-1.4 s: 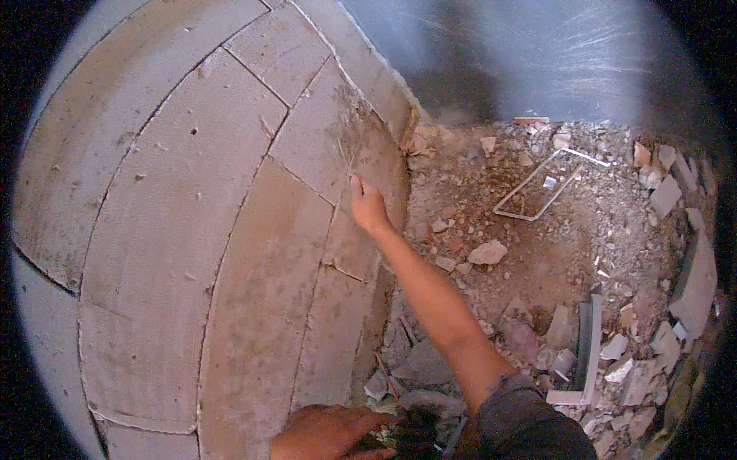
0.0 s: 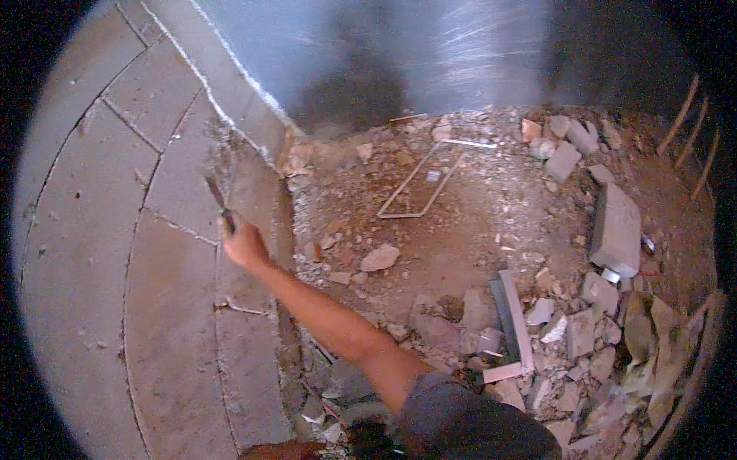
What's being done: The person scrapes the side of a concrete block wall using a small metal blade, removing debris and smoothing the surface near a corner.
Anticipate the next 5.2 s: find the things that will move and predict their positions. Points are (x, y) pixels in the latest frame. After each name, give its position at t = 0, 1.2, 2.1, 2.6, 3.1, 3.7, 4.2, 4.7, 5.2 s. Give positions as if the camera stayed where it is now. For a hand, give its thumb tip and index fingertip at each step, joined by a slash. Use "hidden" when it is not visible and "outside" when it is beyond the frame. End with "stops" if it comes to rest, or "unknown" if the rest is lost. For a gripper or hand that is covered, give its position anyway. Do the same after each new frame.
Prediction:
right hand: (224, 221)/(234, 220) (227, 215)/(231, 206) (228, 219)/(231, 224) (228, 220)/(236, 232) (230, 217)/(236, 232) (229, 215)/(238, 229) (236, 208)/(237, 224) (238, 216)/(238, 232) (227, 214)/(235, 231)

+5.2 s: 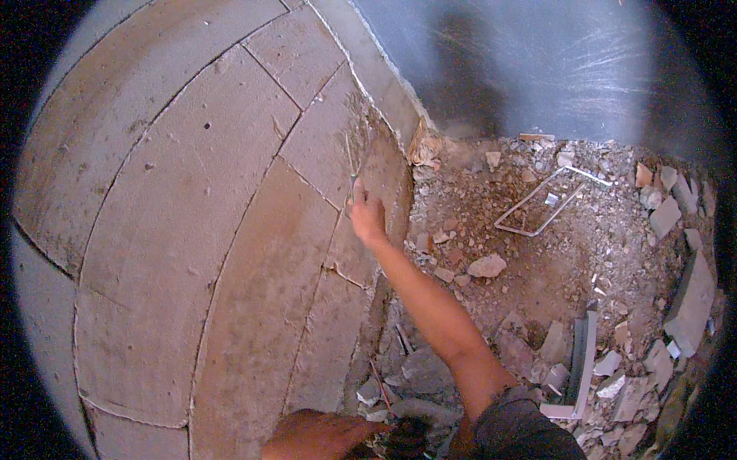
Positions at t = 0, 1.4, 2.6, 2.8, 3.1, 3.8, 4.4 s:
small metal scraper with green and black handle: (352, 174) (365, 166) (365, 160) (371, 153) (366, 165) (366, 159) (367, 141)
right hand: (353, 185)/(355, 203) (364, 173)/(368, 189) (369, 166)/(370, 172) (368, 166)/(373, 159) (363, 175)/(375, 157) (365, 174)/(376, 154) (366, 165)/(372, 150)

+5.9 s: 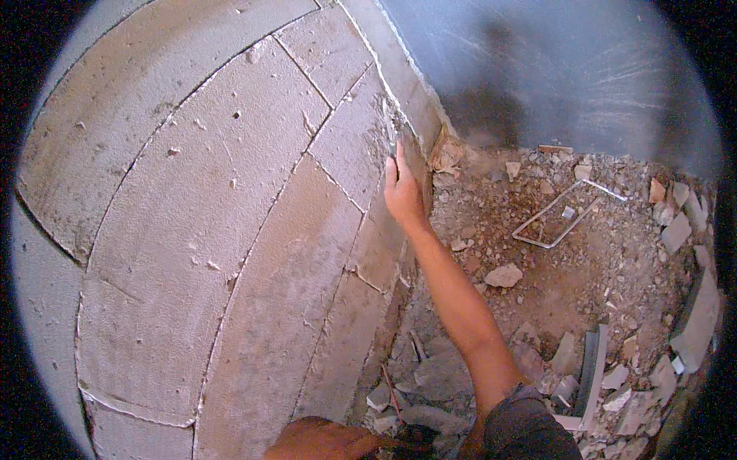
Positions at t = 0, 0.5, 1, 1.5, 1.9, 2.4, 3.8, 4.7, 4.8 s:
small metal scraper with green and black handle: (391, 141) (389, 152) (387, 162) (397, 167) (386, 173) (389, 176) (380, 178) (445, 199) (465, 197)
left hand: outside/(375, 441) outside/(373, 442) outside/(378, 440) outside/(381, 442) outside/(379, 440) outside/(379, 439) outside/(387, 440) outside/(390, 443) outside/(396, 439)
right hand: (389, 163)/(400, 142) (389, 169)/(399, 150) (390, 176)/(399, 158) (395, 181)/(400, 168) (385, 185)/(389, 171) (388, 188)/(392, 174) (383, 197)/(384, 179) (444, 209)/(447, 206) (456, 201)/(459, 199)

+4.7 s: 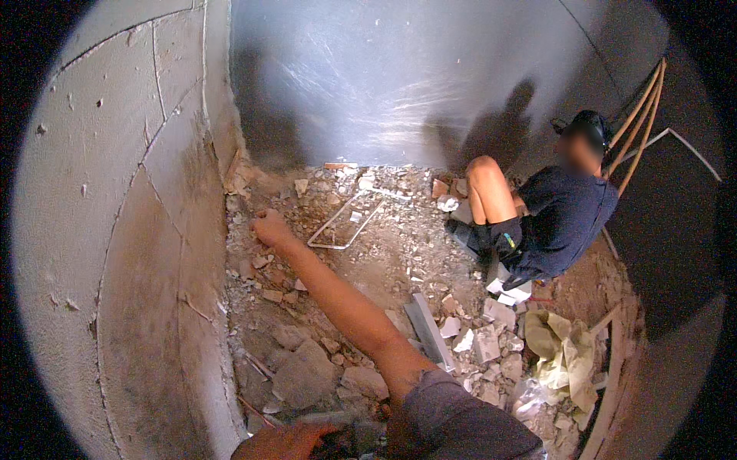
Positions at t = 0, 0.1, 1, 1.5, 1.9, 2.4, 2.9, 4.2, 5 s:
small metal scraper with green and black handle: (252, 213) (270, 210) (272, 122) (262, 51) (221, 118) (201, 156) (196, 133) (193, 133) (186, 138)
left hand: outside/(326, 438) outside/(328, 431) (341, 444)/(315, 415) outside/(289, 443) outside/(292, 458) outside/(276, 457) outside/(272, 457) outside/(277, 444) outside/(276, 441)
right hand: (253, 222)/(253, 219) (263, 213)/(264, 213) (282, 125)/(283, 123) (279, 58)/(281, 57) (234, 132)/(233, 124) (195, 180)/(206, 152) (191, 146)/(191, 137) (192, 146)/(190, 147) (186, 145)/(185, 136)

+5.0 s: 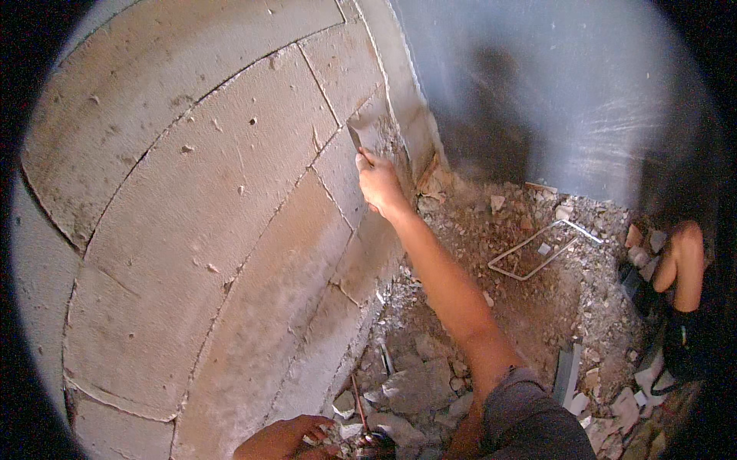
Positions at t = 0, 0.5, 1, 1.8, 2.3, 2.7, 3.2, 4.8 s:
small metal scraper with green and black handle: (359, 148) (369, 144) (405, 175) (384, 178) (415, 170) (404, 154) (401, 159) (414, 135)
left hand: (333, 454)/(328, 424) (328, 452)/(322, 421) (327, 452)/(324, 422) (326, 450)/(321, 422) (325, 445)/(322, 418) (329, 436)/(322, 412) (328, 437)/(321, 413) (331, 444)/(328, 418)
right hand: (359, 156)/(360, 146) (366, 158)/(370, 150) (403, 180)/(401, 170) (381, 184)/(379, 179) (417, 174)/(413, 171) (401, 166)/(403, 158) (396, 169)/(401, 163) (416, 142)/(413, 134)

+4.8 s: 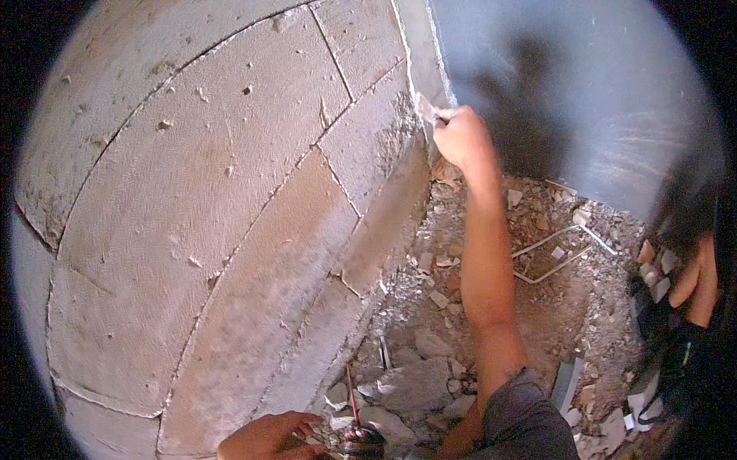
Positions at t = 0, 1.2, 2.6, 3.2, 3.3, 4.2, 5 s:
small metal scraper with green and black handle: (435, 117) (420, 122) (417, 160) (420, 150) (425, 146) (412, 149) (416, 180)
right hand: (437, 126)/(435, 116) (420, 131)/(423, 120) (421, 162)/(425, 160) (421, 157)/(421, 147) (430, 155)/(428, 144) (422, 155)/(418, 145) (411, 183)/(418, 178)

